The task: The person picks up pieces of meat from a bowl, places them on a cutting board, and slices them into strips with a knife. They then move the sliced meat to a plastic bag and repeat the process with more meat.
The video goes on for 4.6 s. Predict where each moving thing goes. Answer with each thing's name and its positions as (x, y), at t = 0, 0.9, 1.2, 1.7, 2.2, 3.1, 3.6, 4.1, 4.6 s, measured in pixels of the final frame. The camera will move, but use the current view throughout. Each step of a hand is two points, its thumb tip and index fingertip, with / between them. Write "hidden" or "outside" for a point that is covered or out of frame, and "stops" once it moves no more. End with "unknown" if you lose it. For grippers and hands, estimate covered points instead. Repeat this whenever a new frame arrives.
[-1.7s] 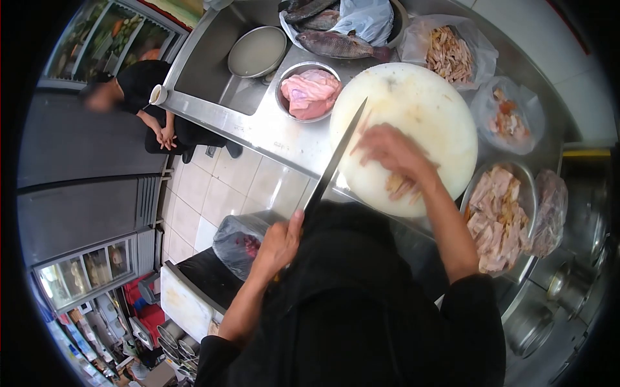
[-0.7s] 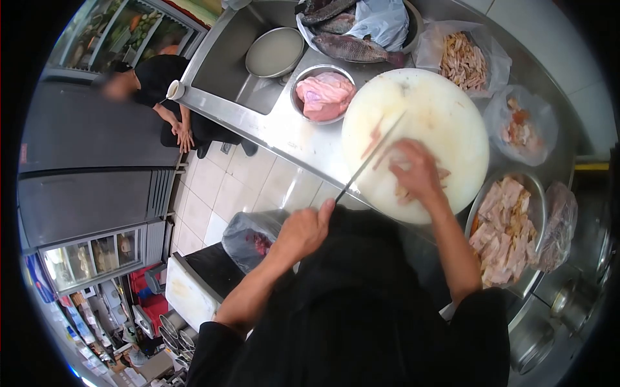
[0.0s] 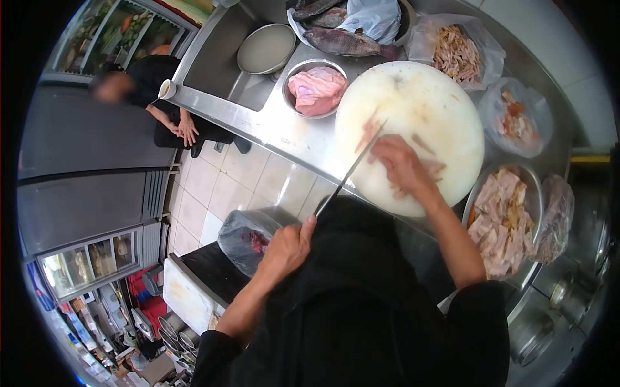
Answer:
long knife with yellow handle: (341, 185) (342, 188) (349, 168) (336, 187) (345, 186) (346, 182) (345, 182) (328, 167) (341, 189)
left hand: (311, 216)/(299, 241) (311, 226)/(295, 241) (319, 199)/(307, 223) (304, 223)/(295, 244) (309, 216)/(293, 240) (317, 207)/(304, 231) (312, 211)/(300, 234) (297, 197)/(289, 226) (308, 225)/(295, 248)
right hand: (384, 157)/(377, 152) (386, 149)/(384, 145) (408, 143)/(410, 135) (387, 155)/(382, 145) (390, 154)/(385, 150) (408, 168)/(407, 164) (407, 161)/(400, 145) (383, 155)/(378, 139) (377, 161)/(376, 152)

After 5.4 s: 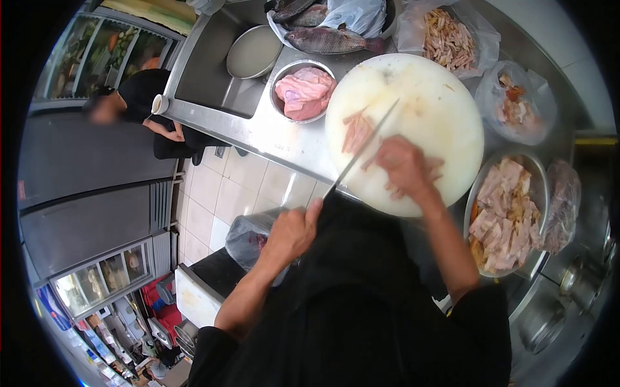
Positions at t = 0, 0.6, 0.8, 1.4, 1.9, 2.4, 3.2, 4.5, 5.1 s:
long knife with yellow handle: (346, 171) (336, 188) (336, 190) (335, 191) (337, 206) (350, 187) (341, 194) (350, 178) (341, 195)
left hand: (317, 201)/(305, 225) (303, 219)/(294, 241) (304, 220)/(294, 242) (302, 225)/(293, 247) (302, 243)/(291, 260) (323, 218)/(306, 239) (311, 224)/(301, 246) (322, 210)/(312, 237) (310, 227)/(301, 250)
right hand: (380, 160)/(379, 154) (401, 171)/(401, 168) (398, 162)/(397, 159) (385, 160)/(380, 155) (384, 165)/(381, 160) (388, 164)/(385, 157) (396, 176)/(393, 170) (400, 167)/(398, 158) (404, 192)/(404, 182)

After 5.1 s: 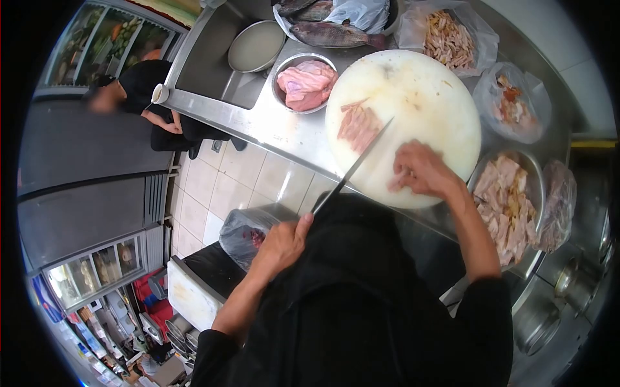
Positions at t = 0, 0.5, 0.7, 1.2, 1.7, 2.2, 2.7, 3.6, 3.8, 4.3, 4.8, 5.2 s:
long knife with yellow handle: (340, 184) (341, 182) (343, 183) (337, 199) (347, 173) (343, 186) (343, 184) (341, 202) (357, 181) (344, 184) stops
left hand: (308, 214)/(298, 239) (311, 215)/(301, 238) (312, 218)/(300, 240) (303, 237)/(290, 256) (313, 206)/(304, 233) (310, 215)/(299, 238) (311, 215)/(301, 239) (308, 237)/(293, 253) (335, 211)/(315, 228) (314, 213)/(301, 237) (314, 212)/(304, 236) (316, 211)/(306, 237)
right hand: (402, 182)/(403, 173) (390, 154)/(387, 144) (387, 155)/(384, 148) (385, 152)/(383, 150) (411, 173)/(407, 164) (405, 189)/(404, 183) (402, 158)/(395, 149) (392, 157)/(390, 155) (394, 158)/(392, 153) (395, 170)/(395, 169) (413, 174)/(409, 169) (389, 156)/(387, 147)

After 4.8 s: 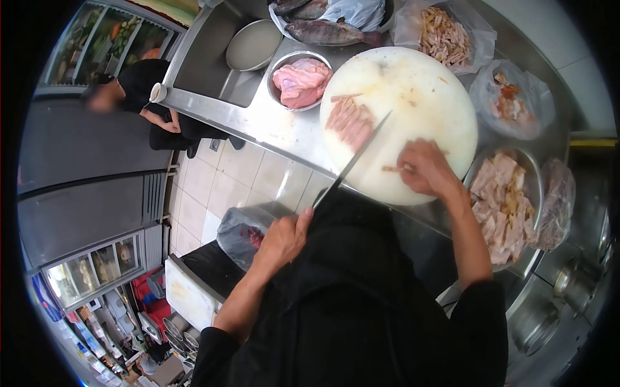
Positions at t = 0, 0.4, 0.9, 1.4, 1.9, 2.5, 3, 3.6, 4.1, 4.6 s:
long knife with yellow handle: (339, 179) (339, 178) (338, 177) (336, 169) (339, 181) (338, 178) (343, 196) (353, 191) (343, 184) (343, 185)
left hand: (308, 209)/(298, 233) (310, 207)/(300, 234) (305, 208)/(296, 232) (302, 203)/(295, 228) (304, 210)/(292, 232) (302, 214)/(293, 237) (306, 230)/(291, 251) (315, 217)/(297, 242) (308, 213)/(295, 238) (307, 215)/(292, 238)
right hand: (408, 170)/(404, 166) (384, 152)/(381, 144) (384, 148)/(382, 144) (385, 140)/(379, 136) (438, 164)/(436, 154) (390, 160)/(389, 154) (389, 158)/(389, 155) (433, 169)/(425, 161) (388, 155)/(385, 151) (393, 155)/(389, 150)

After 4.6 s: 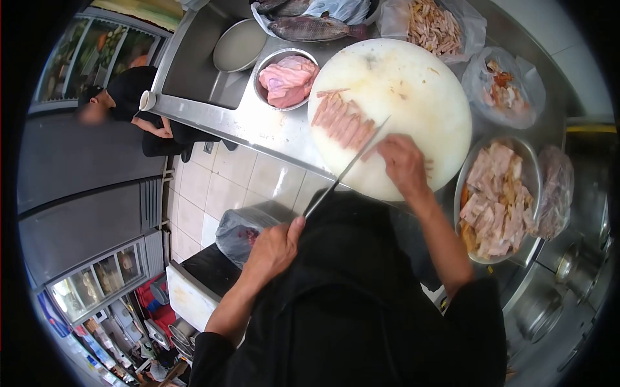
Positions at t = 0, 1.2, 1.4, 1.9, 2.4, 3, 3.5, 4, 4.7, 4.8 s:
long knife with yellow handle: (335, 184) (343, 188) (334, 184) (336, 183) (338, 182) (338, 184) (341, 184) (347, 183) (328, 171) (307, 161)
left hand: (299, 217)/(287, 240) (305, 217)/(290, 241) (299, 214)/(286, 239) (301, 218)/(290, 242) (302, 213)/(286, 236) (303, 215)/(291, 239) (305, 219)/(293, 242) (319, 227)/(298, 236) (294, 210)/(289, 234) (279, 201)/(275, 223)
right hand: (385, 150)/(381, 146) (426, 164)/(422, 159) (420, 164)/(421, 159) (407, 142)/(401, 134) (419, 182)/(420, 169) (397, 158)/(393, 152) (386, 154)/(385, 150) (387, 153)/(384, 149) (400, 159)/(388, 149) (410, 158)/(403, 137)

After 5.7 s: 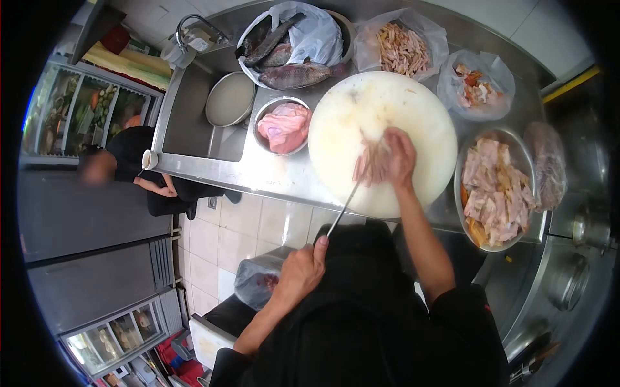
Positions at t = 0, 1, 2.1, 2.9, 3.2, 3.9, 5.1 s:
long knife with yellow handle: (347, 203) (339, 216) (344, 139) (331, 153) (334, 169) (308, 199) (348, 219)
bunch of thin meat strips: (375, 162) (369, 158) (401, 42) (401, 48) stops
flat slab of cooked meat: hidden hidden hidden hidden hidden (497, 186) (415, 172)
left hand: (323, 237)/(314, 259) (319, 221)/(315, 255) (324, 150)/(336, 190) (309, 180)/(327, 217) (311, 186)/(326, 223) (285, 222)/(299, 251) (329, 241)/(335, 276)
right hand: (393, 136)/(387, 130) (357, 158)/(363, 145) (396, 34)/(399, 24) (412, 56)/(407, 42) (401, 102)/(398, 99) (490, 173)/(502, 162) (437, 189)/(436, 165)

